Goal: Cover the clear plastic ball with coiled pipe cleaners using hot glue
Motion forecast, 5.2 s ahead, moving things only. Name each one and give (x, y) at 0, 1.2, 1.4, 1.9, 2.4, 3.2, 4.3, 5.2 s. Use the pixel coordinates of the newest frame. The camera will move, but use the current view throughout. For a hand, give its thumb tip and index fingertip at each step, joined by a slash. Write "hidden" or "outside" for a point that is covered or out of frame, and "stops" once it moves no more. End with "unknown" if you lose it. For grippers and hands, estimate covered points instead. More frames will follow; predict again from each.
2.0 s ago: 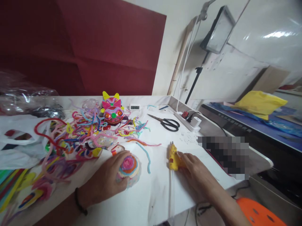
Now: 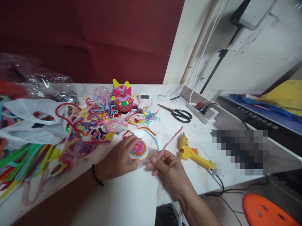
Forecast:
pink pipe cleaner: (165, 147) (165, 142) (165, 141) (161, 140) (161, 140) (161, 141) (154, 134) (148, 132)
right hand: (151, 157)/(155, 159) (149, 152)/(153, 154) (147, 151)/(151, 153) (144, 151)/(150, 153) (144, 150)/(150, 153) (148, 151)/(149, 152) (150, 150)/(151, 151) (150, 150)/(150, 149)

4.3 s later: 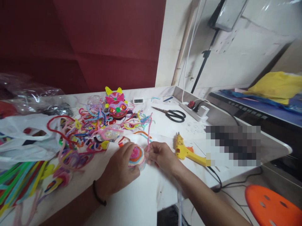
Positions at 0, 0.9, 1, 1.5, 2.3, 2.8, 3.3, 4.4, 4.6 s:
pink pipe cleaner: (149, 138) (142, 137) (142, 136) (141, 136) (140, 139) stops
right hand: (146, 155)/(147, 155) (147, 155)/(146, 154) (147, 155)/(146, 153) (147, 153)/(145, 147) (149, 156)/(143, 156) stops

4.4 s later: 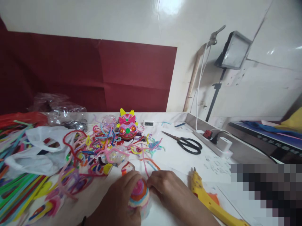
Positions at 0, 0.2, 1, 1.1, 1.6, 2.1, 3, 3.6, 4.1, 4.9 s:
pink pipe cleaner: (146, 169) (146, 169) (145, 168) (145, 168) (147, 169) (147, 169) (147, 169) (146, 168) (146, 164) (143, 164)
left hand: (131, 204)/(143, 178) (130, 203)/(143, 179) (132, 203)/(145, 185) (131, 204)/(145, 184) (136, 207)/(147, 188) (137, 211)/(147, 188) (136, 206)/(146, 189) (135, 204)/(145, 192) (138, 200)/(151, 181) (135, 202)/(151, 170)

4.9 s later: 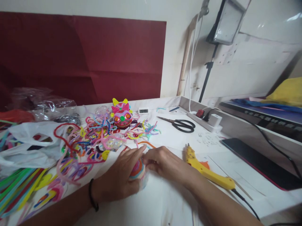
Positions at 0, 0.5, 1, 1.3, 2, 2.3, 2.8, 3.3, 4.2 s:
clear plastic ball with coiled pipe cleaners: (138, 171) (138, 172) (138, 172) (138, 173) (138, 174) (138, 175) stops
yellow hot glue gun: (197, 166) (197, 166) (194, 165) (192, 165) (199, 161) (217, 187) (190, 208) outside outside
pink pipe cleaner: (138, 146) (134, 145) (133, 145) (132, 145) (131, 146) (132, 146) (142, 177) stops
left hand: (135, 179)/(146, 149) (136, 178)/(148, 152) (134, 178)/(148, 158) (135, 177)/(147, 167) (136, 178)/(146, 174) (138, 178)/(146, 174) (137, 172)/(147, 173) (137, 172)/(147, 174) (136, 173)/(147, 175)
right hand: (149, 165)/(146, 170) (150, 166)/(146, 169) (163, 159)/(159, 160) (198, 167)/(191, 169) (211, 175)/(200, 153) (215, 200)/(210, 187) unknown

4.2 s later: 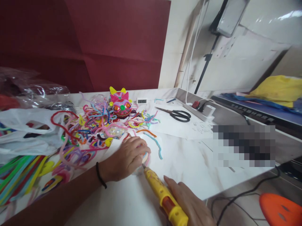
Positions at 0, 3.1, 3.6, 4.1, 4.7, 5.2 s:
yellow hot glue gun: (164, 196) hidden (182, 155) (184, 152) stops
left hand: (142, 155)/(151, 158) (142, 155)/(151, 158) (142, 157)/(151, 158) (141, 157)/(151, 158) (137, 165)/(150, 156) (138, 165)/(150, 157)

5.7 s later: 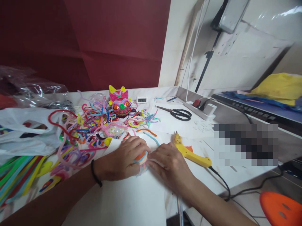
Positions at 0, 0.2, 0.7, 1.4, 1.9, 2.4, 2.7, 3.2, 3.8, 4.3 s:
left hand: (138, 165)/(151, 157) (138, 165)/(151, 156) (136, 164)/(151, 155) (136, 164)/(150, 156) (143, 163)/(150, 158) (142, 163)/(151, 156) (140, 163)/(150, 157) (140, 164)/(149, 157) (138, 164)/(148, 159) (132, 167)/(147, 158)
right hand: (147, 160)/(147, 160) (146, 162)/(147, 162) (146, 162)/(147, 162) (146, 163)/(148, 159) (147, 164)/(147, 162) (149, 164)/(147, 160) (147, 164)/(147, 160) (147, 164)/(147, 158) (148, 160)/(147, 159) (148, 155)/(150, 154)

